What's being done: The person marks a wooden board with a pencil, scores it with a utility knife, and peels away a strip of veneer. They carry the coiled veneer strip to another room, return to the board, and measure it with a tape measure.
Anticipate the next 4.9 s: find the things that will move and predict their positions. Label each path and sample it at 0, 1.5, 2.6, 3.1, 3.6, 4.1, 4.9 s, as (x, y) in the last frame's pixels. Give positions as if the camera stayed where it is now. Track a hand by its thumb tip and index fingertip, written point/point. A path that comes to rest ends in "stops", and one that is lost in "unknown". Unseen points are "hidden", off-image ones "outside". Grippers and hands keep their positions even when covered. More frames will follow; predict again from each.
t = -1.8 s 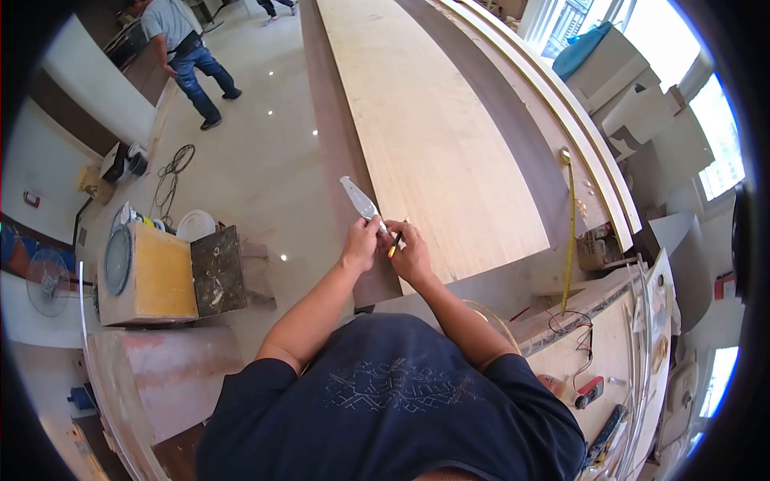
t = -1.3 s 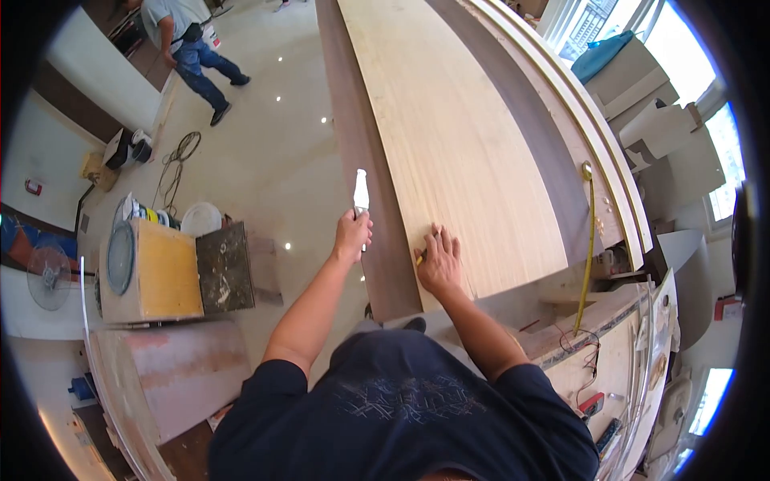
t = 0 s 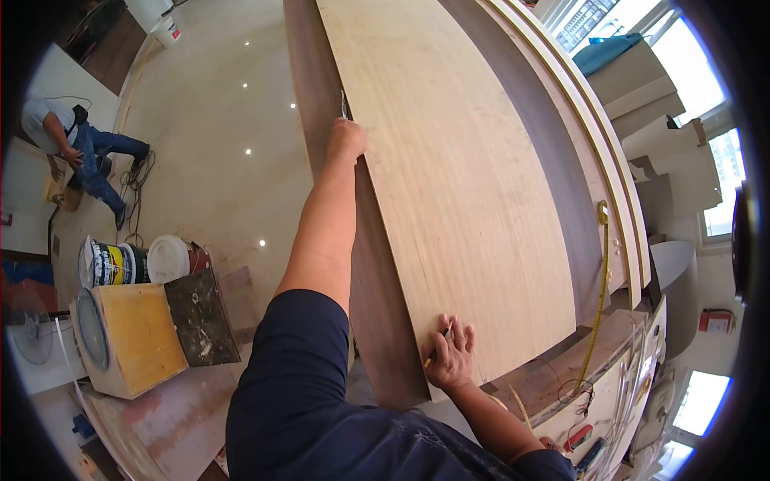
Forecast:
silver utility knife: (344, 112) (394, 278) (420, 451) (384, 333) (349, 120) (349, 124) (402, 319)
black pencil with yellow end: (438, 346) (450, 355) (452, 353) (443, 351) (441, 349) stops
left hand: (354, 141)/(342, 136) (403, 296)/(389, 299) (423, 463)/(410, 461) (392, 349)/(381, 350) (355, 136)/(350, 144) (357, 157)/(359, 157) (411, 332)/(398, 337)
right hand: (429, 347)/(435, 335) (446, 346)/(450, 329) (451, 353)/(452, 345) (446, 347)/(453, 326) (443, 345)/(443, 340) (442, 345)/(443, 338) (445, 346)/(449, 322)

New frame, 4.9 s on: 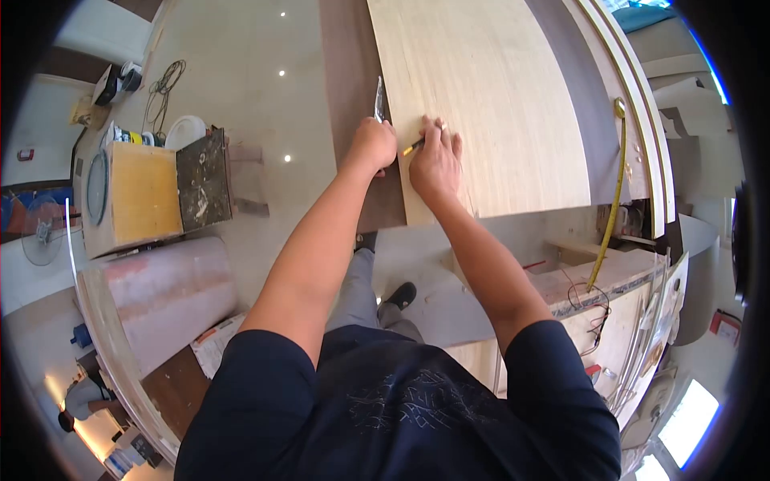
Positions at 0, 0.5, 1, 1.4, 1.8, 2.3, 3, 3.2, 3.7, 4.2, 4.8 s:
silver utility knife: (380, 108) (398, 233) (332, 212) (354, 20) outside outside (369, 40) (376, 75) (396, 204) (361, 302) (359, 42)
black pencil with yellow end: (417, 144) (415, 141) (418, 143) (419, 148) (435, 159) stops
left hand: (388, 122)/(376, 135) (405, 254)/(393, 258) (337, 237)/(326, 243) (360, 26)/(355, 40) outside (360, 2)/(362, 4) (374, 67)/(368, 68) (384, 96)/(374, 106) (402, 224)/(388, 232) (364, 317)/(353, 320) (367, 52)/(360, 66)
right hand: (426, 146)/(431, 118) (429, 147)/(425, 130) (431, 148)/(432, 122) (428, 147)/(432, 119) (430, 159)/(437, 148) (428, 161)/(439, 154) (428, 158)/(438, 150) (428, 161)/(437, 150) (425, 162)/(436, 138) (425, 162)/(438, 133) (426, 159)/(434, 138)

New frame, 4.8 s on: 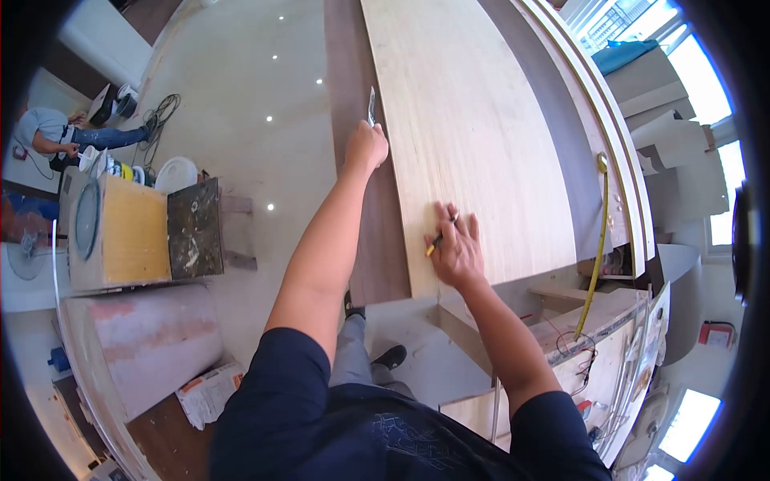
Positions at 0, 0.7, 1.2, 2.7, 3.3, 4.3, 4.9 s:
silver utility knife: (371, 113) (381, 127) (403, 279) (233, 256) (256, 77) outside outside
black pencil with yellow end: (438, 239) (438, 239) (436, 236) (437, 246) (414, 134) outside (379, 0)
left hand: (378, 124)/(369, 137) (388, 141)/(376, 151) (410, 299)/(395, 304) (221, 266)/(225, 280) (246, 83)/(249, 94) outside outside
right hand: (432, 237)/(440, 216) (432, 237)/(441, 225) (430, 237)/(442, 211) (435, 238)/(443, 209) (411, 130)/(419, 115) outside (379, 1)/outside

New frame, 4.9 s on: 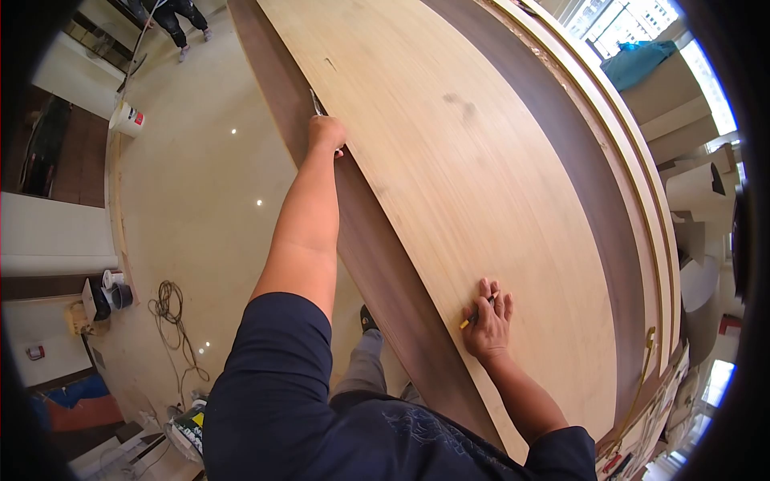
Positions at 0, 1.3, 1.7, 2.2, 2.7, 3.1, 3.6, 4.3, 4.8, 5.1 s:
silver utility knife: (318, 108) (377, 214) (380, 220) (427, 307) (456, 359) (453, 357) (474, 396) (492, 433) (462, 376) (414, 284)
black pencil with yellow end: (473, 316) (488, 380) (517, 420) (516, 421) (518, 419) (530, 456) stops
left hand: (338, 133)/(336, 136) (397, 238)/(398, 241) (398, 243)/(397, 243) (441, 323)/(439, 321) (464, 371)/(466, 370) (464, 367)/(465, 368) (481, 400)/(482, 399) (499, 436)/(500, 435) (471, 383)/(471, 384) (428, 298)/(432, 300)
right hand: (471, 311)/(479, 303) (493, 374)/(498, 363) (516, 414)/(522, 412) (519, 417)/(522, 414) (519, 419)/(524, 414) (530, 452)/(533, 451) stops

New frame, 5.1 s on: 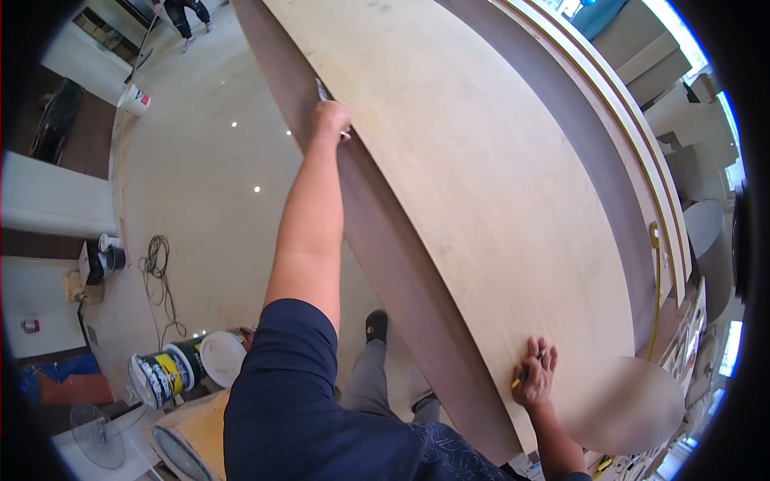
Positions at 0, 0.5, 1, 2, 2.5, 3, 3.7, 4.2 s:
silver utility knife: (324, 95) (311, 75) (362, 154) (399, 217) (335, 112) (392, 204) (454, 317) (471, 352)
black pencil with yellow end: (521, 378) (520, 378) (521, 372) (523, 372) (523, 373) (522, 371) (529, 414) (543, 426)
left hand: (341, 114)/(346, 118) (325, 93)/(329, 97) (379, 179)/(383, 183) (414, 233)/(407, 238) (355, 140)/(357, 145) (409, 228)/(413, 232) (469, 338)/(459, 337) (481, 366)/(476, 365)
right hand: (522, 365)/(526, 363) (521, 366)/(526, 363) (520, 366)/(525, 363) (523, 369)/(527, 364) (521, 364)/(528, 362) (523, 367)/(527, 361) (530, 409)/(534, 401) (542, 423)/(547, 418)

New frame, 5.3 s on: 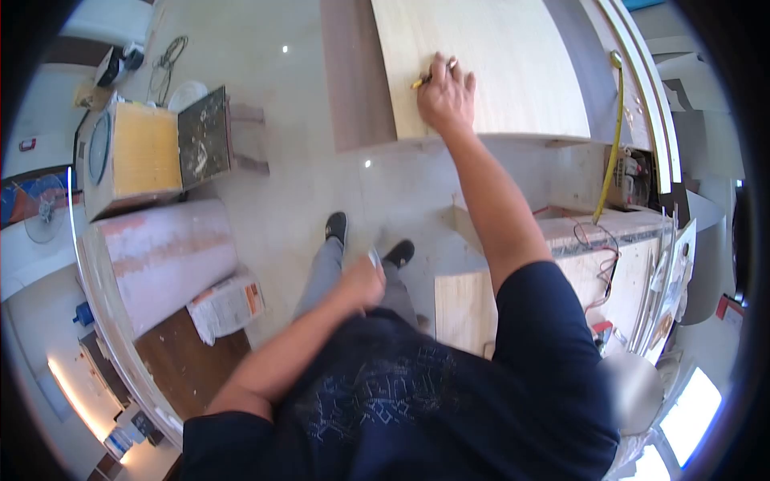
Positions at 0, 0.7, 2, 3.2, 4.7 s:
silver utility knife: (373, 259) (220, 177) (234, 51) outside outside
black pencil with yellow end: (426, 78) (433, 80) (429, 79) outside outside
left hand: (381, 264)/(371, 270) (220, 188)/(221, 198) (224, 59)/(228, 68) outside outside
right hand: (432, 79)/(440, 61) (425, 75)/(436, 69) (428, 75)/(443, 51) outside outside

